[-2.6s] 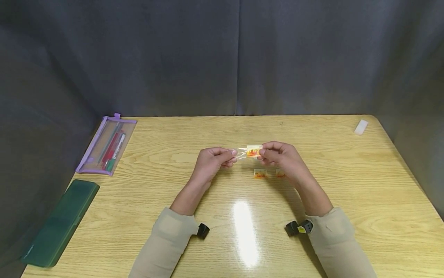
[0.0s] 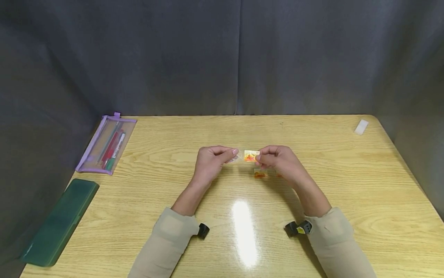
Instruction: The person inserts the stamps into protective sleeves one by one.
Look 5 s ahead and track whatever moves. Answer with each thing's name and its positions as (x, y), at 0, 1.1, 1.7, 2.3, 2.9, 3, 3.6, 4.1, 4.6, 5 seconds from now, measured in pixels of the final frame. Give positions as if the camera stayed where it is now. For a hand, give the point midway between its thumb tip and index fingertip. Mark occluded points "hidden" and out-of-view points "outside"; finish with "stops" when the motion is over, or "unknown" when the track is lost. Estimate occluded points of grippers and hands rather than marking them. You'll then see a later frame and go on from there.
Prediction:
clear plastic sleeve: (236, 157) (236, 154) (237, 154) (237, 155) (239, 156) (240, 157) (244, 161) stops
left hand: (237, 151) (239, 150) (240, 151) (238, 152) (239, 152) (240, 153) (244, 158) stops

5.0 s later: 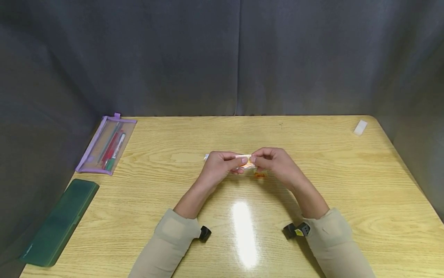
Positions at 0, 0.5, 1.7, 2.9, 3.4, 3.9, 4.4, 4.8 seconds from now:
orange and yellow stamp: (247, 161) (248, 160) (242, 156) (234, 154) (234, 157) stops
clear plastic sleeve: (246, 161) (247, 160) (241, 156) (234, 155) (234, 158) stops
left hand: (246, 158) (244, 156) (234, 156) (225, 152) (232, 146) (242, 150) (252, 151) (256, 156)
right hand: (250, 158) (251, 155) (250, 155) (242, 153) (252, 144) (268, 155) (270, 165) (264, 167)

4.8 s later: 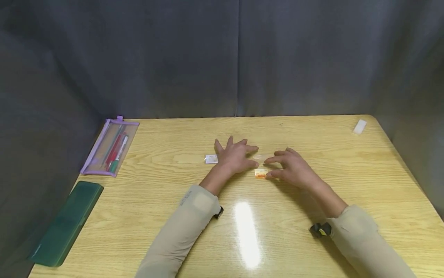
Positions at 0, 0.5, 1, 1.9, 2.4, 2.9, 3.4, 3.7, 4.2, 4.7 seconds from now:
orange and yellow stamp: (261, 174) (261, 174) (261, 174) (265, 154) (257, 156) stops
clear plastic sleeve: (261, 159) (261, 159) (261, 159) (245, 151) (238, 152) (237, 154) (236, 153) (237, 147) (238, 154) (240, 154)
left hand: (257, 156) (259, 156) (255, 157) (242, 151) (234, 151) (237, 153) (235, 149) (237, 151) (239, 157) (239, 155)
right hand: (265, 166) (263, 168) (264, 171) (266, 154) (259, 155) (259, 156) (259, 154) (260, 153) (260, 150) (259, 148)

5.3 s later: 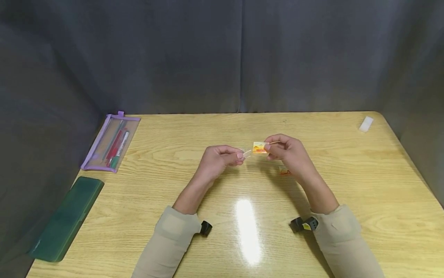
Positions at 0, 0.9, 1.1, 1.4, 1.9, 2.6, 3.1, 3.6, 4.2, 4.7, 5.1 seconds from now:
orange and yellow stamp: (260, 148) (256, 150) (257, 149) (258, 145) (258, 146) (255, 151) (254, 152) (252, 153) stops
right hand: (263, 145) (260, 146) (260, 146) (261, 143) (261, 144) (258, 147) (257, 149) (256, 150) stops

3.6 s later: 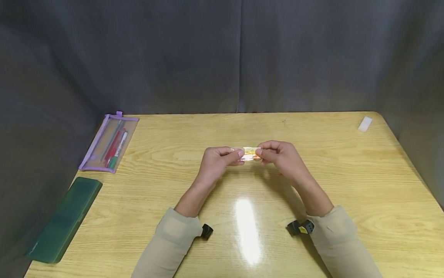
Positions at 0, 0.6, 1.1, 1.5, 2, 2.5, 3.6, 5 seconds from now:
clear plastic sleeve: (244, 154) (245, 154) (244, 153) (245, 154) (247, 154) (248, 153) (246, 155) (256, 148)
right hand: (255, 150) (254, 150) (254, 152) (253, 153) (253, 153) (254, 150) (253, 152) (263, 146)

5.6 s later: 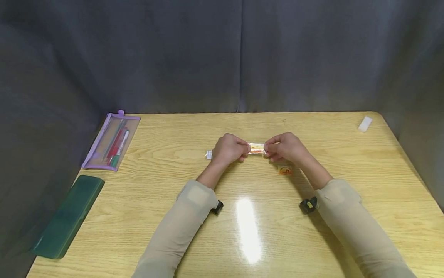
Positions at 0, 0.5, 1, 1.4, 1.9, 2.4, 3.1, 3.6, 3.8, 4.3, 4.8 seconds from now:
orange and yellow stamp: (284, 169) (284, 169) (284, 169) (284, 169) (284, 169) (284, 169) (285, 172) (286, 157) (279, 152) (268, 144) (264, 148)
clear plastic sleeve: hidden hidden hidden (284, 156) (284, 156) (284, 156) (285, 156) (273, 143) (261, 144) (241, 150) (244, 152)
left hand: (250, 148) (249, 150) (247, 142) (260, 143) (275, 145) (280, 149) (279, 153) (269, 147) (259, 149) (241, 152) (241, 150)
right hand: (263, 147) (264, 148) (270, 140) (282, 148) (290, 160) (288, 166) (287, 170) (286, 157) (280, 152) (269, 146) (265, 147)

